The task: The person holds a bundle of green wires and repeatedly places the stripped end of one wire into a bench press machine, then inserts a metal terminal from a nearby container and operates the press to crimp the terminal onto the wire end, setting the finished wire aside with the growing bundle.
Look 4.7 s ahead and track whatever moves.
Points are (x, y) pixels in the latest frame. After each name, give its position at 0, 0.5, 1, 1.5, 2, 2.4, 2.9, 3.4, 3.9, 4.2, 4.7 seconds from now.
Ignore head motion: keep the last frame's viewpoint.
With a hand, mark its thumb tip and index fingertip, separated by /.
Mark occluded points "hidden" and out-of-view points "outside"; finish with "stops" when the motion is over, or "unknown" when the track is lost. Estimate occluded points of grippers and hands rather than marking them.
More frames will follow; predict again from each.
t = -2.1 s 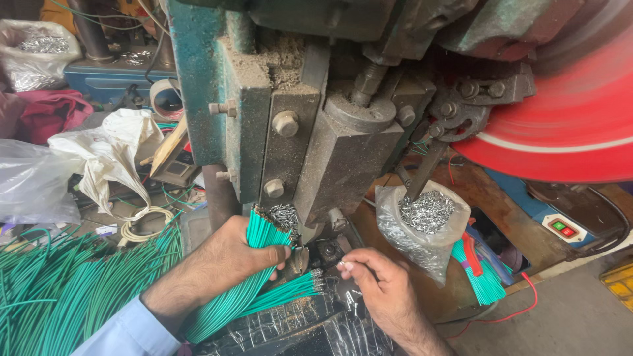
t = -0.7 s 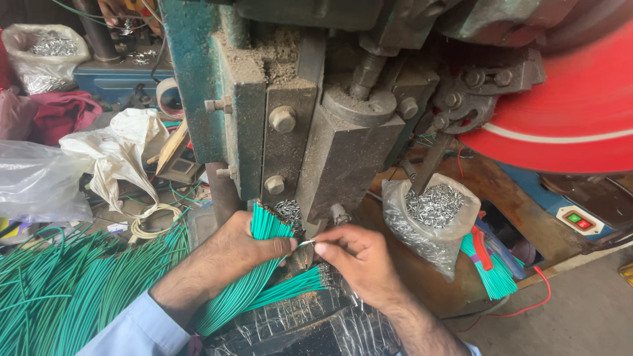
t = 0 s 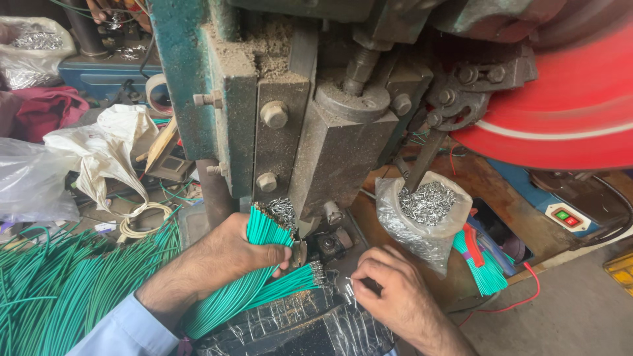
single green wire: hidden hidden hidden hidden hidden hidden hidden (295, 245) (297, 244) (295, 263) hidden
small metal terminal: hidden (328, 244) (307, 240) (305, 240) hidden hidden hidden hidden hidden hidden hidden
left hand: (289, 257)/(289, 263) (285, 257)/(285, 264) (285, 251)/(283, 260) (284, 249)/(283, 258) (286, 250)/(284, 260) (288, 255)/(286, 261) (285, 257)/(286, 257) (283, 252)/(285, 256) (285, 249)/(285, 250) (283, 247)/(282, 254) (291, 253)/(289, 261)
right hand: (355, 282)/(360, 277) (335, 248)/(329, 241) (318, 241)/(314, 235) (314, 244)/(310, 240) (350, 271)/(346, 266) (355, 289)/(358, 284) (349, 251)/(341, 245) (316, 242)/(312, 239) (315, 243)/(312, 241) (327, 259)/(320, 253) (351, 283)/(356, 279)

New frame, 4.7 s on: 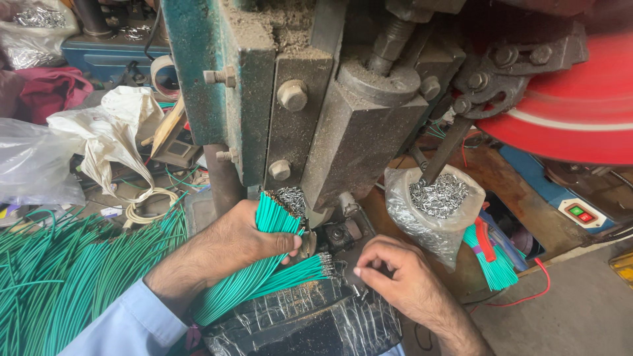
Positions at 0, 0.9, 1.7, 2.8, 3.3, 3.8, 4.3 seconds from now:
single green wire: hidden (302, 232) (304, 254) hidden hidden hidden hidden
left hand: (299, 244)/(297, 251) (290, 238)/(291, 242) (294, 238)/(292, 245) (291, 240)/(290, 244) (289, 240)/(284, 247) (299, 248)/(303, 248) (293, 241)/(295, 246)
right hand: (358, 274)/(364, 270) (323, 235)/(319, 231) (347, 252)/(339, 246) (323, 233)/(319, 227) (324, 236)/(318, 231) (371, 289)/(370, 282) (346, 241)/(341, 235)

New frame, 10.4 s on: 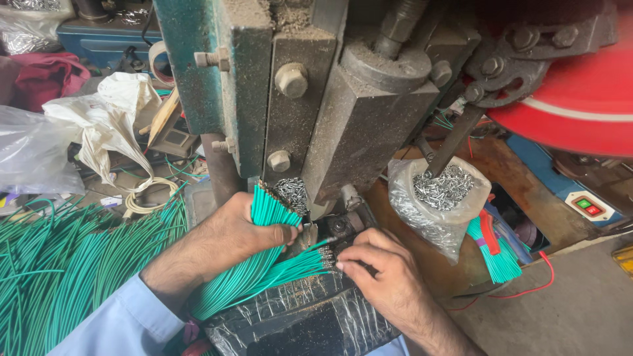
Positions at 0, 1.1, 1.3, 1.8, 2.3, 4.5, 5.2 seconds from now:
bundle of green wires: (258, 243) (255, 243) (257, 241) (260, 242) (259, 242) (289, 223) (291, 223)
left hand: (294, 237)/(297, 237) (288, 233)/(290, 237) (292, 230)/(294, 235) (295, 235)/(293, 244) (293, 232)/(295, 238) (313, 223)/(309, 224) (312, 223)/(311, 223)
right hand: (344, 264)/(347, 255) (327, 231)/(321, 227) (357, 256)/(350, 250) (370, 245)/(358, 238) (328, 224)/(324, 223) unknown

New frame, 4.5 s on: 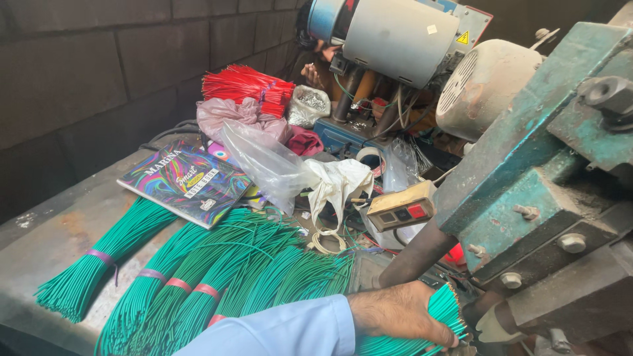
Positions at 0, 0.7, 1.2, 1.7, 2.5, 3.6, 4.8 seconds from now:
bundle of green wires: (427, 330) (430, 331) (428, 332) (429, 334) (402, 328) (404, 331) (397, 327)
left hand: (453, 345)/(445, 344) (453, 345)/(448, 344) (452, 347)/(447, 344) (453, 348)/(447, 343) (436, 341)/(430, 347) (440, 346)/(434, 351) (430, 339)/(422, 344)

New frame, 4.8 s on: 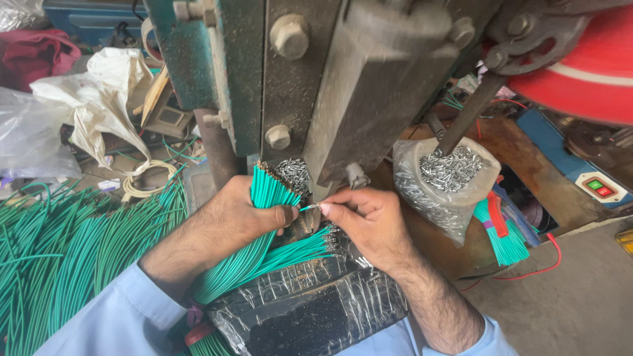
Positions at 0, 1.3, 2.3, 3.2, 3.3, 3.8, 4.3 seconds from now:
left hand: (291, 216)/(288, 224) (295, 215)/(293, 222) (299, 216)/(296, 221) (293, 216)/(292, 224) (292, 215)/(293, 221) (303, 218)/(304, 224) (294, 215)/(294, 223)
right hand: (330, 211)/(326, 204) (330, 206)/(324, 200) (362, 257)/(363, 250) (329, 208)/(326, 206) (330, 210)/(326, 206) (365, 245)/(368, 241) (330, 206)/(327, 204)

